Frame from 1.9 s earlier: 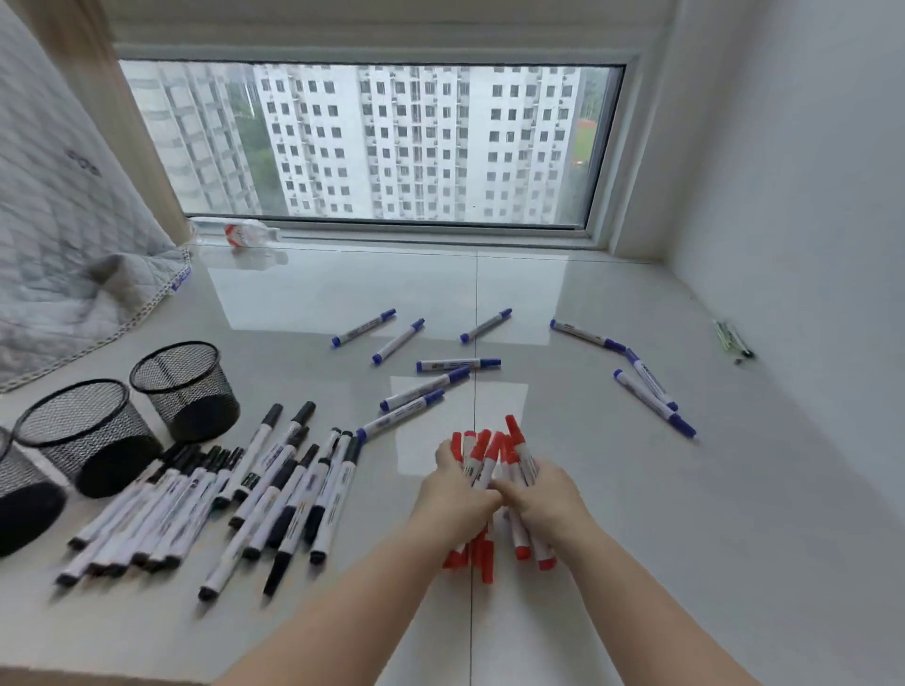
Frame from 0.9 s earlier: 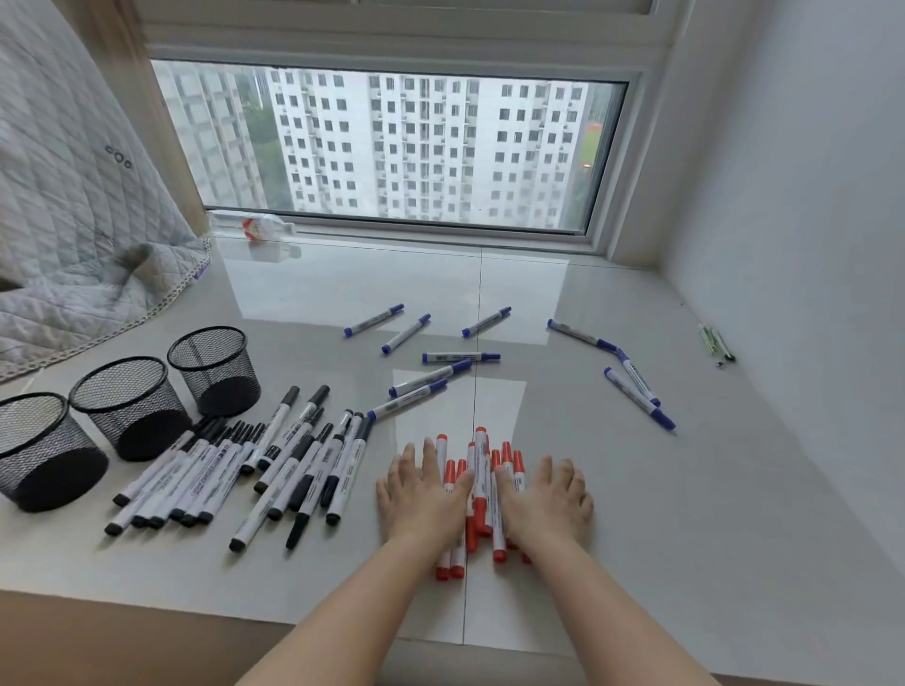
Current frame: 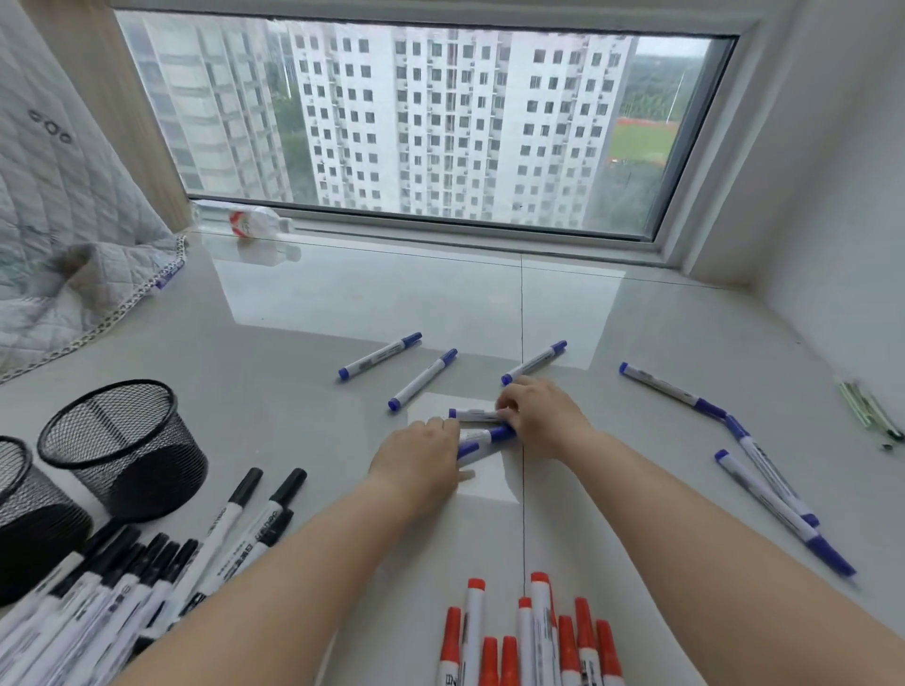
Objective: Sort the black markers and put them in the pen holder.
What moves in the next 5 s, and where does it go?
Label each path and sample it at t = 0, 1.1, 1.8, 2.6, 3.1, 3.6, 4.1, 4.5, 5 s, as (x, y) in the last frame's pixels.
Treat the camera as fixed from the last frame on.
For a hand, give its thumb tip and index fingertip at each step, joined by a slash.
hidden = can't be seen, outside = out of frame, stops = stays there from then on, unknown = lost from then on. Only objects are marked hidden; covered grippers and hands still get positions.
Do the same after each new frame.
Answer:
bunch of blue markers: (467, 447) (370, 358) (364, 371) (723, 677) (711, 652) outside stops
pair of blue markers: (488, 416) (485, 383) (491, 394) outside (794, 678) outside outside stops
pair of blue markers: (778, 492) (778, 492) (778, 492) (778, 492) (778, 492) (778, 492) (778, 492) (778, 492) (760, 473)
left hand: (466, 448)/(446, 436) (365, 374)/(351, 379) (370, 377)/(364, 393) outside outside/(703, 642) outside/(752, 630) outside/(724, 613) (771, 615)/(682, 549) (667, 406)/(653, 367)
right hand: (496, 405)/(496, 406) (496, 378)/(491, 376) (495, 404)/(507, 406) outside outside/(849, 673) (896, 671)/(881, 634) outside/(880, 660) (881, 664)/(876, 622) (752, 467)/(784, 453)

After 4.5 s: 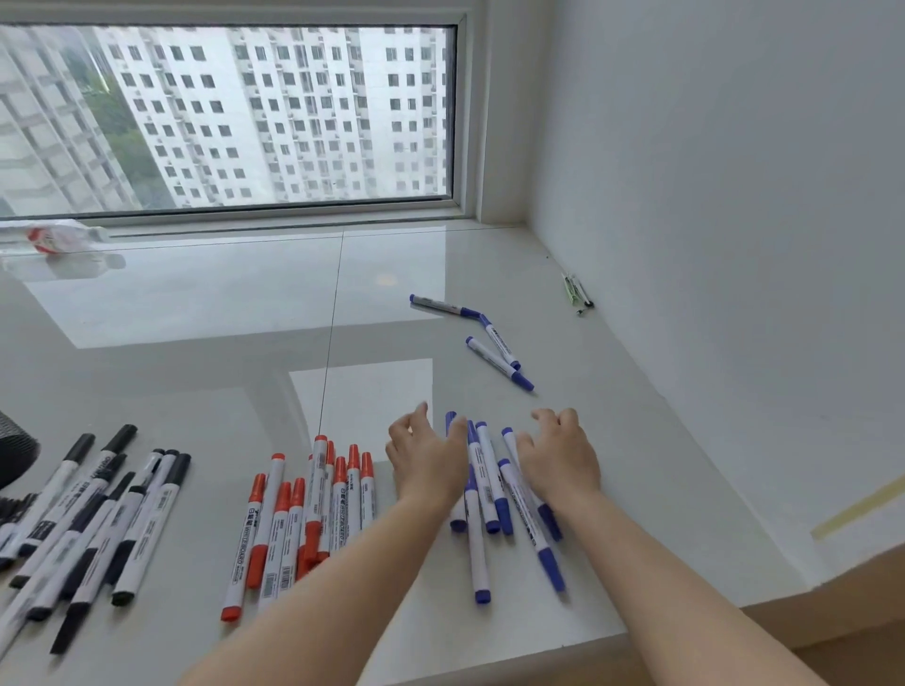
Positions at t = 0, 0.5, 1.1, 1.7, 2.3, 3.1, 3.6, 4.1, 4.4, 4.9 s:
bunch of blue markers: (472, 502) (472, 502) (472, 502) (472, 502) (472, 502) (505, 481) (501, 484) (502, 451) stops
pair of blue markers: (532, 506) (532, 506) (532, 506) (532, 506) (532, 506) (551, 492) (549, 493) (485, 444) stops
blue marker: (444, 307) (444, 307) (443, 320) (441, 393) (460, 462) (480, 466) (476, 468) (485, 455) stops
pair of blue markers: (499, 354) (495, 348) (497, 348) (565, 418) (558, 478) (581, 475) (576, 474) (581, 460) (585, 452) (585, 452)
left hand: (454, 413)/(419, 398) (426, 314)/(418, 290) (440, 311)/(431, 315) (437, 377)/(429, 380) (472, 458)/(461, 433) (518, 476)/(478, 430) (517, 476)/(481, 428) (485, 473)/(471, 432) (201, 480)/(194, 454) outside
right hand: (525, 425)/(536, 408) (482, 341)/(509, 329) (491, 343)/(507, 344) (553, 409)/(568, 432) (546, 457)/(566, 459) (542, 471)/(558, 433) (537, 467)/(553, 429) (508, 404)/(523, 384) (325, 419)/(336, 396) outside/(1, 451)

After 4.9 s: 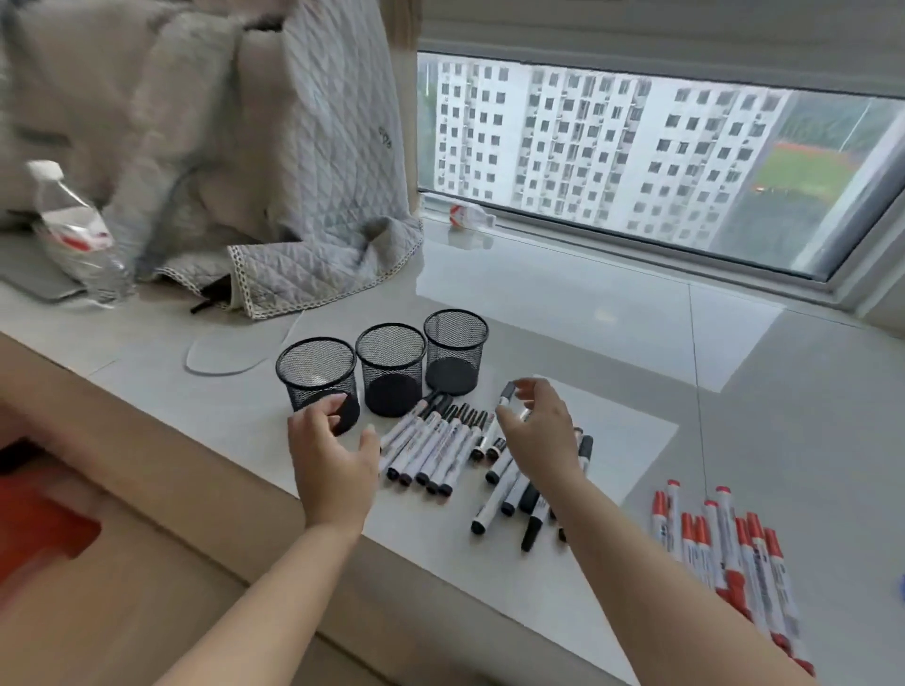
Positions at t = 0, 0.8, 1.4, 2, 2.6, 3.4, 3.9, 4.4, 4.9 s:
black mesh pen holder: (320, 382) (322, 377) (296, 377) (583, 339) (640, 381) (634, 378) stops
black mesh pen holder: (454, 351) (461, 349) (508, 327) (719, 359) (735, 412) (725, 407) stops
left hand: (365, 429)/(343, 400) (354, 396)/(287, 369) (337, 389)/(264, 382) (611, 371)/(557, 325) (654, 402)/(613, 358) (649, 401)/(603, 355) (578, 392)/(567, 359) (424, 377)/(384, 328) (422, 358)/(362, 323)
right hand: (501, 403)/(514, 380) (432, 363)/(475, 340) (478, 340)/(525, 319) (690, 365)/(747, 348) (710, 418)/(762, 401) (699, 411)/(748, 395) (702, 421)/(761, 392) (598, 417)/(621, 383) (602, 447)/(590, 437)

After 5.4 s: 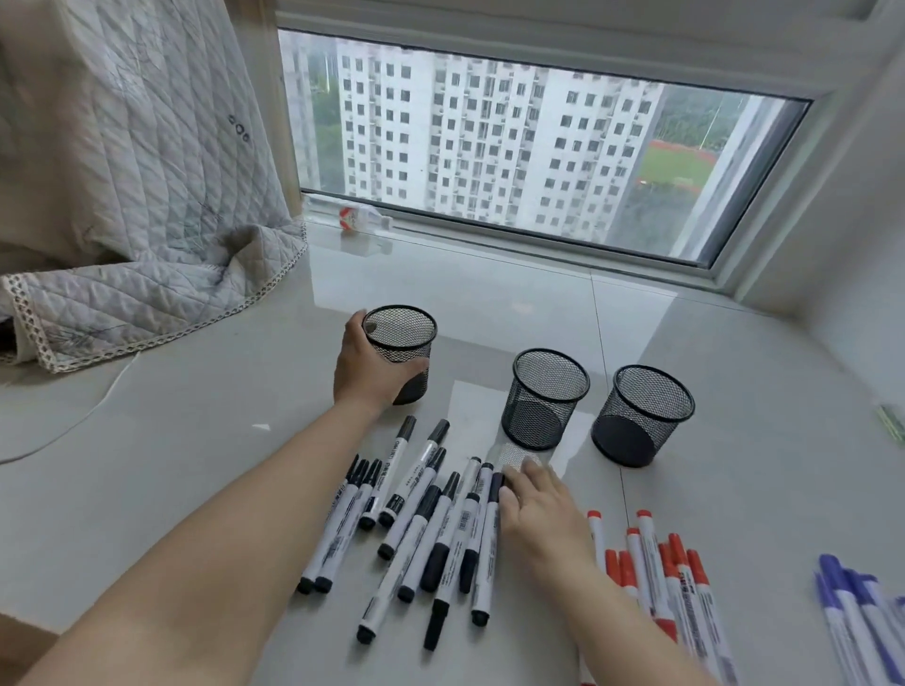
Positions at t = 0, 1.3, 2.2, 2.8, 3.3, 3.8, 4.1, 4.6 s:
black mesh pen holder: (399, 352) (425, 372) stops
bunch of black markers: hidden (286, 504) (281, 503) (276, 488) (269, 487) (320, 398) (366, 326) (400, 288)
bunch of black markers: (471, 545) (477, 529) (474, 531) (490, 503) (504, 511) (511, 500) (488, 383) (475, 294)
left hand: (425, 358)/(365, 310) (367, 492)/(302, 458) (318, 474)/(278, 441) (293, 466)/(264, 472) (282, 465)/(273, 489) (347, 387)/(345, 400) (393, 304)/(386, 316) (418, 265)/(416, 276)
right hand: (506, 479)/(505, 451) (434, 493)/(518, 487) (453, 492)/(503, 474) (466, 498)/(495, 502) (483, 497)/(498, 512) (473, 487)/(494, 505) (453, 376)/(457, 383) (445, 278)/(451, 283)

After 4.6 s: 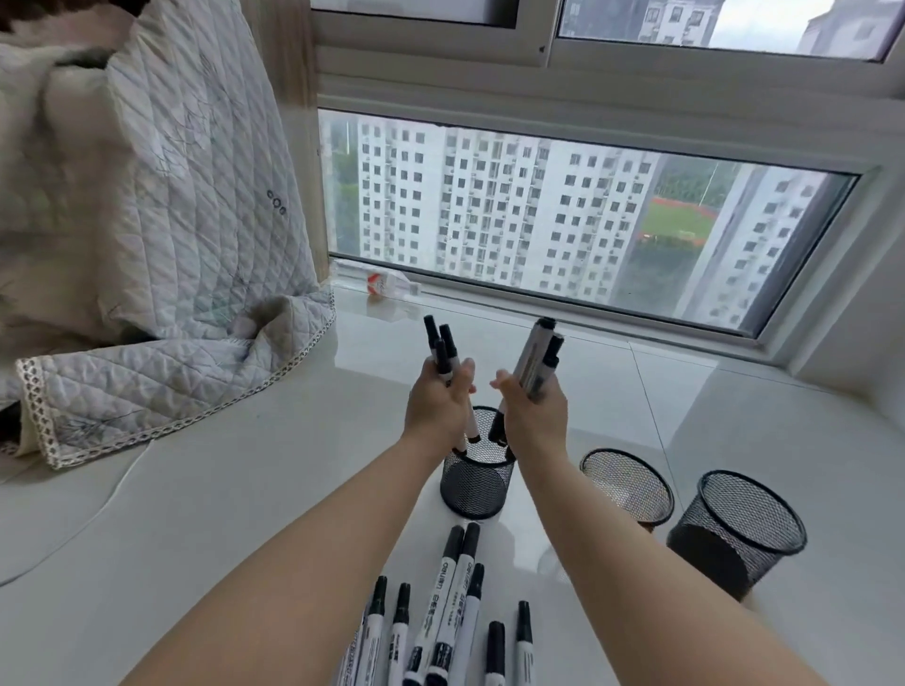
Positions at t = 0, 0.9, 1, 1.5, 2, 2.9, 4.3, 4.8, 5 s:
bunch of black markers: (450, 382) (470, 451) stops
bunch of black markers: (526, 382) (499, 460) stops
bunch of black markers: (368, 636) (368, 636) (368, 636) (353, 663) (344, 626) (340, 590) (426, 366) (446, 400) (454, 411)
bunch of black markers: (509, 651) (509, 651) (509, 651) (499, 684) (502, 644) (512, 655) (550, 410) (520, 434) (529, 432)
left hand: (468, 353)/(464, 365) (461, 431)/(437, 400) (429, 450)/(414, 422) (388, 619)/(335, 571) (374, 617)/(321, 585) (340, 604)/(313, 604) (445, 349)/(447, 367) (478, 406)/(467, 411) (476, 422)/(468, 428)
right hand: (499, 369)/(507, 376) (487, 455)/(527, 406) (503, 482)/(537, 421) outside/(525, 634) (495, 630)/(534, 607) (496, 636)/(538, 611) (529, 375)/(526, 389) (485, 420)/(498, 436) (511, 394)/(519, 392)

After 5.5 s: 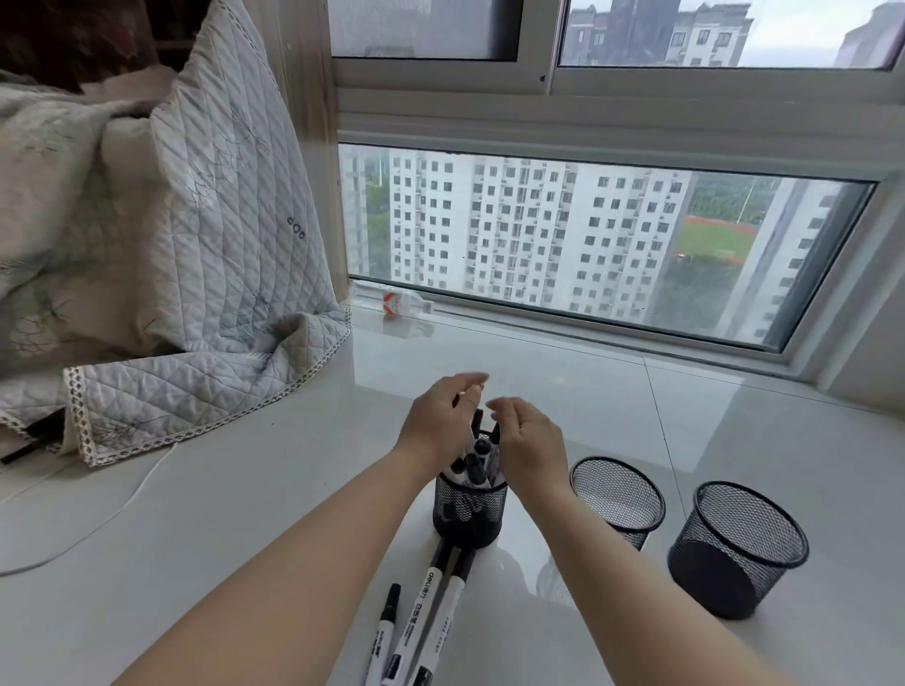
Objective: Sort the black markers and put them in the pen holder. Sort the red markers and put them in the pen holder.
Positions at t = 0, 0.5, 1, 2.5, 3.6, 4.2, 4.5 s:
black marker: (382, 635) (382, 635) (384, 658) (442, 403) (455, 449) hidden hidden
pair of black markers: (431, 617) (431, 617) (427, 619) (514, 385) (484, 447) hidden hidden
left hand: (477, 383)/(488, 372) (403, 428)/(415, 429) (384, 622)/(366, 605) (448, 389)/(452, 395) (454, 426)/(465, 406) (583, 642)/(599, 616) outside
right hand: (502, 395)/(487, 396) (529, 444)/(526, 435) (421, 578)/(466, 571) (511, 365)/(511, 364) (493, 409)/(486, 395) (793, 660)/(763, 641) outside

